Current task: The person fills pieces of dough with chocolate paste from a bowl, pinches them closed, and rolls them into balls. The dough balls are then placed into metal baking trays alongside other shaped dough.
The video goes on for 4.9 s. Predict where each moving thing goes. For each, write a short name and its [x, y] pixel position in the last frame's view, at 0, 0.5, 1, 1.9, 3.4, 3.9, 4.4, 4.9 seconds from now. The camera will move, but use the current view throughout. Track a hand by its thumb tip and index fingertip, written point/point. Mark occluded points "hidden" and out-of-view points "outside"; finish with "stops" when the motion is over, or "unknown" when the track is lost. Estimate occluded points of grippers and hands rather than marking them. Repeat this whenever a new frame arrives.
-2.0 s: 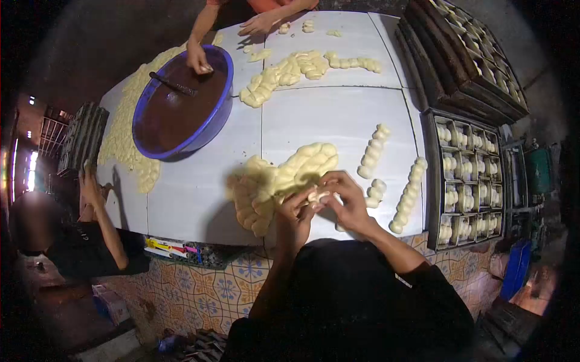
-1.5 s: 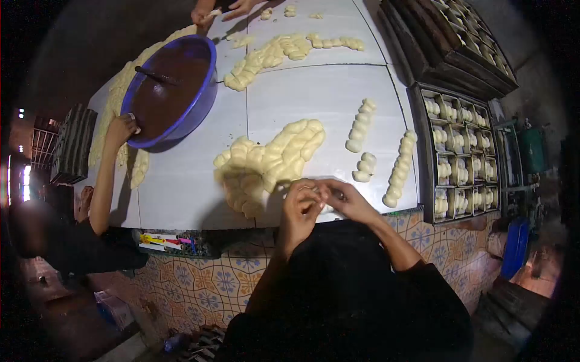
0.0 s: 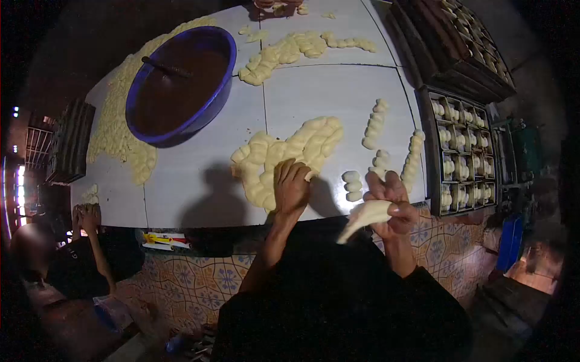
strip of dough: [367, 215] [313, 187] [389, 112] [444, 99] hidden hidden hidden hidden
small dough piece: hidden hidden hidden hidden [322, 147] [308, 153] [306, 155] [202, 101]
small dough piece: hidden hidden hidden hidden [323, 90] [301, 99] stops
left hand: [305, 180]/[307, 168] [306, 202]/[305, 196] [295, 196]/[291, 191] [269, 169]/[272, 159] [252, 156]/[271, 154] [303, 161]/[297, 145] [276, 153]/[298, 145] [195, 69]/[203, 97]
right hand: [393, 208]/[391, 194] [317, 187]/[314, 168] [379, 122]/[392, 96] [467, 82]/[469, 80] [338, 105]/[331, 92] [311, 154]/[303, 133] [292, 161]/[286, 133] [300, 154]/[292, 116]

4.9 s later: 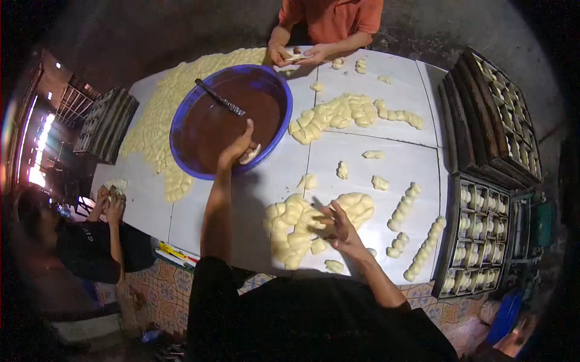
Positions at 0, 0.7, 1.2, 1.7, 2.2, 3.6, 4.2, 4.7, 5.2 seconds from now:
small dough piece: [250, 154] [317, 227] [337, 261] [344, 259] hidden hidden hidden hidden hidden
small dough piece: [334, 266] [334, 266] [334, 266] [334, 266] [328, 263] [270, 154] [334, 240] [342, 284] [343, 260]
left hand: [249, 119]/[252, 149] [311, 231]/[315, 224] [337, 262]/[338, 259] [315, 277]/[307, 260] [303, 272]/[302, 262] [249, 138]/[272, 152] [331, 246]/[332, 237] [342, 281]/[327, 246] [289, 267]/[288, 259]
right hand: [331, 242]/[333, 200] [324, 240]/[325, 226] [340, 268]/[339, 262] [346, 271]/[347, 246] [323, 276]/[325, 266] [336, 213]/[337, 196] [342, 237]/[341, 230] [339, 276]/[333, 265] [345, 265]/[346, 252]

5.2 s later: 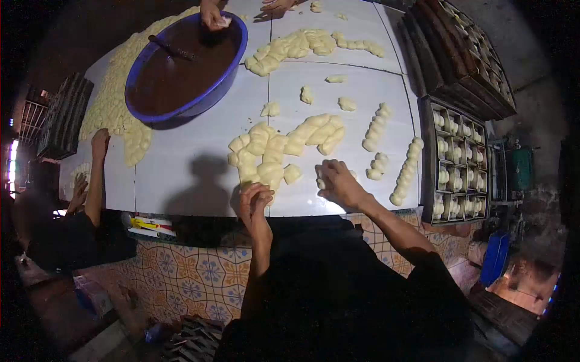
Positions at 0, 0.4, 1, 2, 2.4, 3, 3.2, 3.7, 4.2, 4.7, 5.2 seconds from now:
small dough piece: [292, 173] [292, 173] [286, 178] [277, 118] [296, 156] [324, 205] [320, 170] stops
small dough piece: [271, 110] [271, 110] [271, 110] [271, 110] [271, 110] [271, 110] [271, 110] [271, 110] [291, 151] [302, 153] [294, 153]
left hand: [263, 195]/[260, 186] [264, 197]/[262, 190] [284, 183]/[282, 170] [236, 99]/[272, 102] [295, 160]/[295, 148] [321, 200]/[309, 170] [285, 182]/[281, 175] [260, 184]/[258, 178] [292, 159]/[277, 142] [274, 148]/[288, 139] [289, 149]/[289, 144]
right hand: [326, 188]/[323, 172] [308, 196]/[303, 171] [293, 171]/[284, 158] [305, 123]/[290, 122] [309, 165]/[303, 151] [323, 200]/[311, 186] [323, 182]/[315, 167] [283, 122]/[279, 114] [294, 144]/[291, 135] [295, 163]/[291, 123] [307, 136]/[302, 136]

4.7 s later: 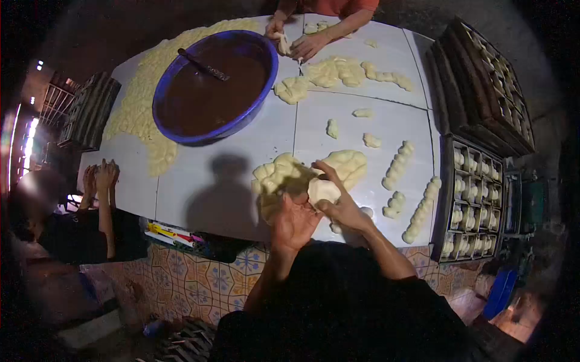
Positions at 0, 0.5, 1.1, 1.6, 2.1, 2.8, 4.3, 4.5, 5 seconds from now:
small dough piece: [324, 192] [316, 191] [250, 99] [312, 149] [342, 195] [367, 192] stops
small dough piece: [372, 140] [372, 140] [372, 140] [372, 140] [372, 140] [372, 140] [238, 93] [247, 103] [322, 167]
left hand: [298, 193]/[312, 184] [312, 190]/[312, 185] [217, 84]/[245, 88] [262, 120]/[313, 132] [337, 205]/[339, 195] [347, 203]/[342, 190] [227, 70]/[235, 88] [236, 75]/[249, 96] [308, 161]/[318, 156]
right hand: [316, 207]/[316, 167] [330, 182]/[325, 179] [317, 197]/[316, 147] [326, 161]/[316, 155] [352, 195]/[351, 186] [372, 203]/[381, 172] [341, 193]/[340, 151] [338, 180]/[341, 147] [333, 173]/[333, 166]

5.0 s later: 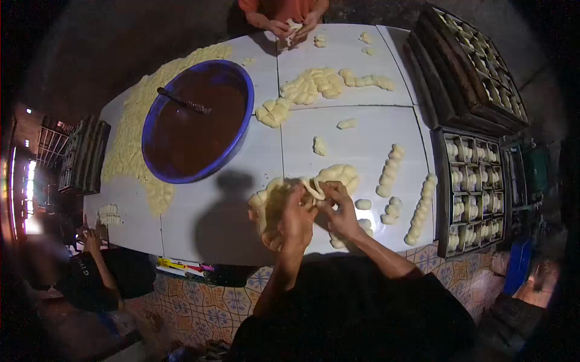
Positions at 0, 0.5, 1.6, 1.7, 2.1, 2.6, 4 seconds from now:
small dough piece: [313, 188] [338, 218] hidden hidden [362, 194] stops
small dough piece: [319, 146] [319, 146] [311, 162] [309, 182] [327, 212] [203, 119] [346, 219]
left hand: [294, 189]/[304, 180] [340, 217]/[338, 216] [302, 202]/[299, 192] [301, 204]/[294, 191] [330, 212]/[334, 208] [202, 107]/[212, 118] [345, 224]/[340, 210]
right hand: [322, 196]/[321, 188] [345, 225]/[342, 217] [309, 167]/[308, 158] [312, 191]/[309, 177] [327, 217]/[316, 199] [312, 205]/[321, 159] [350, 219]/[348, 200]

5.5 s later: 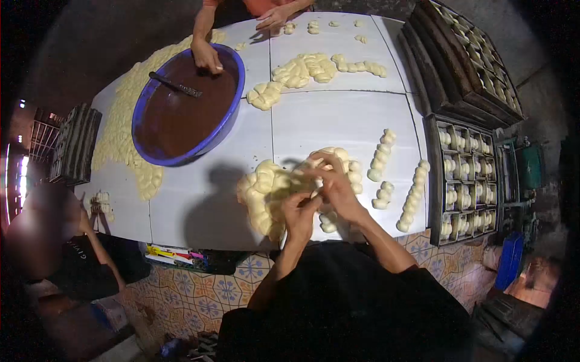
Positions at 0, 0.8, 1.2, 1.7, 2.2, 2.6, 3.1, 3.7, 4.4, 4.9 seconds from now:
small dough piece: [318, 188] [219, 112] [295, 176] [312, 208] [292, 139] stops
strip of dough: hidden hidden hidden hidden hidden [333, 180] [376, 225] [372, 204] [313, 190] [311, 177]
left hand: [318, 197]/[318, 193] [210, 97]/[218, 108] [286, 182]/[285, 170] [309, 199]/[308, 200] [278, 175]/[278, 169] [313, 189]/[315, 163] [331, 191]/[329, 174] [259, 216]/[259, 199] [301, 203]/[291, 181] [243, 186]/[300, 162]
right hand: [314, 186]/[304, 177] [314, 175]/[312, 157] [303, 188]/[302, 173] [314, 207]/[310, 197] [302, 153]/[299, 135] [329, 190]/[336, 177] [385, 237]/[392, 224] [392, 194]/[388, 192] [307, 193]/[313, 176] [300, 198]/[295, 158]

